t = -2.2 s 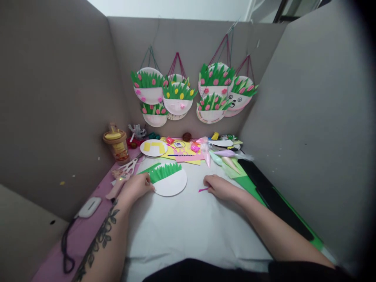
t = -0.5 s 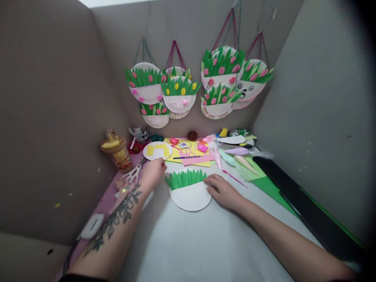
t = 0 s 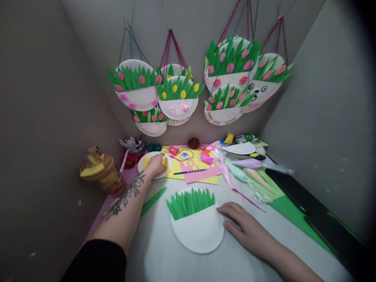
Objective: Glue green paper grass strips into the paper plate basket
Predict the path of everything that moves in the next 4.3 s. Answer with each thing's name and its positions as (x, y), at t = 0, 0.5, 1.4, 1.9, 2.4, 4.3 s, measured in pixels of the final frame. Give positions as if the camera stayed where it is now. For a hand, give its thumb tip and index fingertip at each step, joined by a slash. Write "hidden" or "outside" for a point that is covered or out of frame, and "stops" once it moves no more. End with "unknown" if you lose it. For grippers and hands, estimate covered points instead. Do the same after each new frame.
yellow paper piece with drawn petals: (165, 162) (166, 160) hidden hidden (188, 207) (224, 219)
left hand: (164, 168)/(164, 156) (163, 160)/(163, 159) unknown

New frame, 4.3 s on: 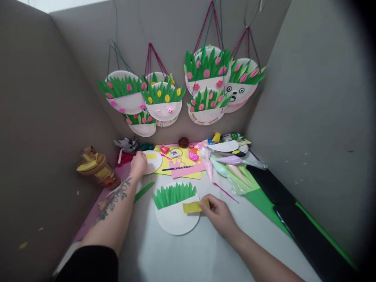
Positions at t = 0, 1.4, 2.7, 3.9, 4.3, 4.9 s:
yellow paper piece with drawn petals: (194, 207) (201, 207) (199, 208) (201, 210) (201, 210) (193, 217)
left hand: (146, 155)/(148, 157) (116, 243)/(149, 222) outside/(139, 262) unknown
right hand: (201, 202)/(203, 208) (206, 204)/(209, 208) (205, 205)/(208, 208) (207, 206)/(208, 212) (207, 207)/(209, 212) (200, 212)/(202, 217)

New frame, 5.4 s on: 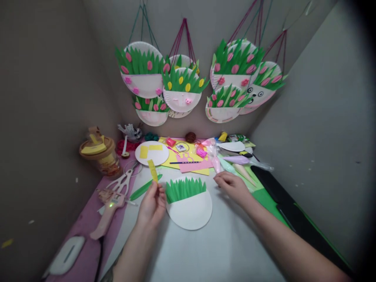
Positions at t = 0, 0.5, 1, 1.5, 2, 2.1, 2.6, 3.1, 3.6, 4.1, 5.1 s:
yellow paper piece with drawn petals: (153, 172) (136, 177) (133, 177) (161, 174) (207, 210) (208, 216) outside outside outside (177, 272) (174, 242)
white scissors: (120, 185) (120, 185) (120, 185) (120, 185) (120, 185) (120, 185) (120, 185) (112, 190) (113, 188) (115, 187) (188, 176)
left hand: (157, 183)/(157, 183) (141, 185)/(142, 186) (140, 185)/(139, 186) (165, 183)/(166, 190) (195, 211)/(191, 212) (197, 217)/(193, 216) outside/(196, 278) outside/(186, 275) outside/(184, 280) outside/(183, 280) (177, 238)/(181, 228)
right hand: (216, 178)/(219, 186) (202, 162)/(203, 165) (233, 150)/(233, 152) (279, 173)/(280, 178) (227, 158)/(229, 161) (220, 159)/(222, 162) (142, 190)/(139, 191) (119, 189)/(117, 189) (119, 188)/(119, 189) (119, 190)/(125, 188) (186, 183)/(184, 173)

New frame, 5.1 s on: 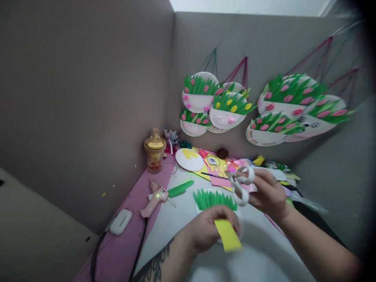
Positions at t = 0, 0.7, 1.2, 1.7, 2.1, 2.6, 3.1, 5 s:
yellow paper piece with drawn petals: (227, 234) (249, 239) (227, 193) (234, 210) (255, 199) (253, 200) (232, 219) (231, 214)
white scissors: (241, 182) (249, 208) (284, 204) (280, 206) (318, 218) (307, 215) (277, 212) (307, 251)
left hand: (234, 229)/(230, 226) (255, 237)/(243, 232) (227, 201)/(218, 202) (223, 209)/(220, 211) (202, 184)/(200, 184) (228, 245)/(229, 229) (235, 222)/(233, 225) (234, 215)/(227, 217)
right hand: (238, 188)/(238, 178) (243, 220)/(244, 218) (254, 211)/(252, 203) (250, 210)/(250, 205) (274, 208)/(278, 208) (268, 208)/(273, 209) (245, 217)/(249, 214) unknown

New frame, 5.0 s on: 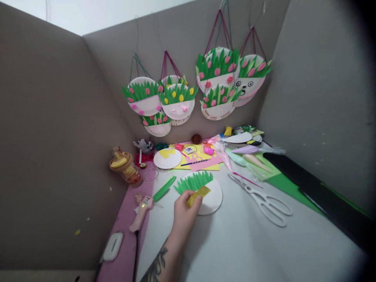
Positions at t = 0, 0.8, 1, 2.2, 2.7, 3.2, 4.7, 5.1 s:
yellow paper piece with drawn petals: (199, 196) (195, 194) (189, 191) (202, 165) (179, 154) (184, 161) (186, 168) (183, 165)
white scissors: (263, 201) (263, 201) (263, 201) (218, 145) (200, 169) stops
left hand: (199, 196)/(197, 199) (198, 194)/(196, 197) (194, 190)/(192, 194) (204, 163)/(203, 170) (183, 152)/(182, 157) (188, 156)/(187, 163) stops

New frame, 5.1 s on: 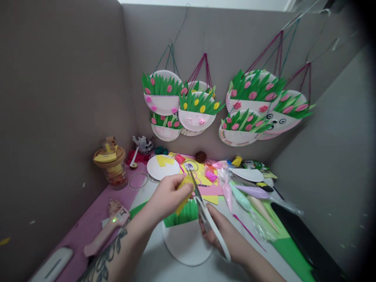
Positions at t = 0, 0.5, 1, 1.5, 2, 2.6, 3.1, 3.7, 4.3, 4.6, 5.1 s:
yellow paper piece with drawn petals: (184, 194) (183, 195) (183, 196) (183, 194) (183, 195) (200, 174) (181, 192) (181, 191) (180, 186) (179, 186) (179, 180)
white scissors: (205, 211) (205, 210) (205, 210) (204, 210) (204, 210) (219, 198) (205, 215) (204, 214) stops
left hand: (193, 186)/(191, 196) (193, 186)/(190, 197) (192, 187)/(189, 198) (192, 188)/(184, 200) (191, 191)/(183, 201) (207, 197)/(200, 180) (198, 184)/(195, 191) (197, 183)/(193, 194) (195, 181)/(193, 195) (194, 181)/(193, 194) (194, 181)/(190, 191)
right hand: (205, 234)/(206, 225) (201, 234)/(208, 226) (201, 236)/(210, 225) (204, 236)/(210, 225) (203, 238)/(210, 225) (221, 215)/(207, 211) (207, 241)/(197, 229) (205, 238)/(200, 229) (201, 236)/(203, 227) (202, 236)/(202, 226) (209, 238)/(204, 227)

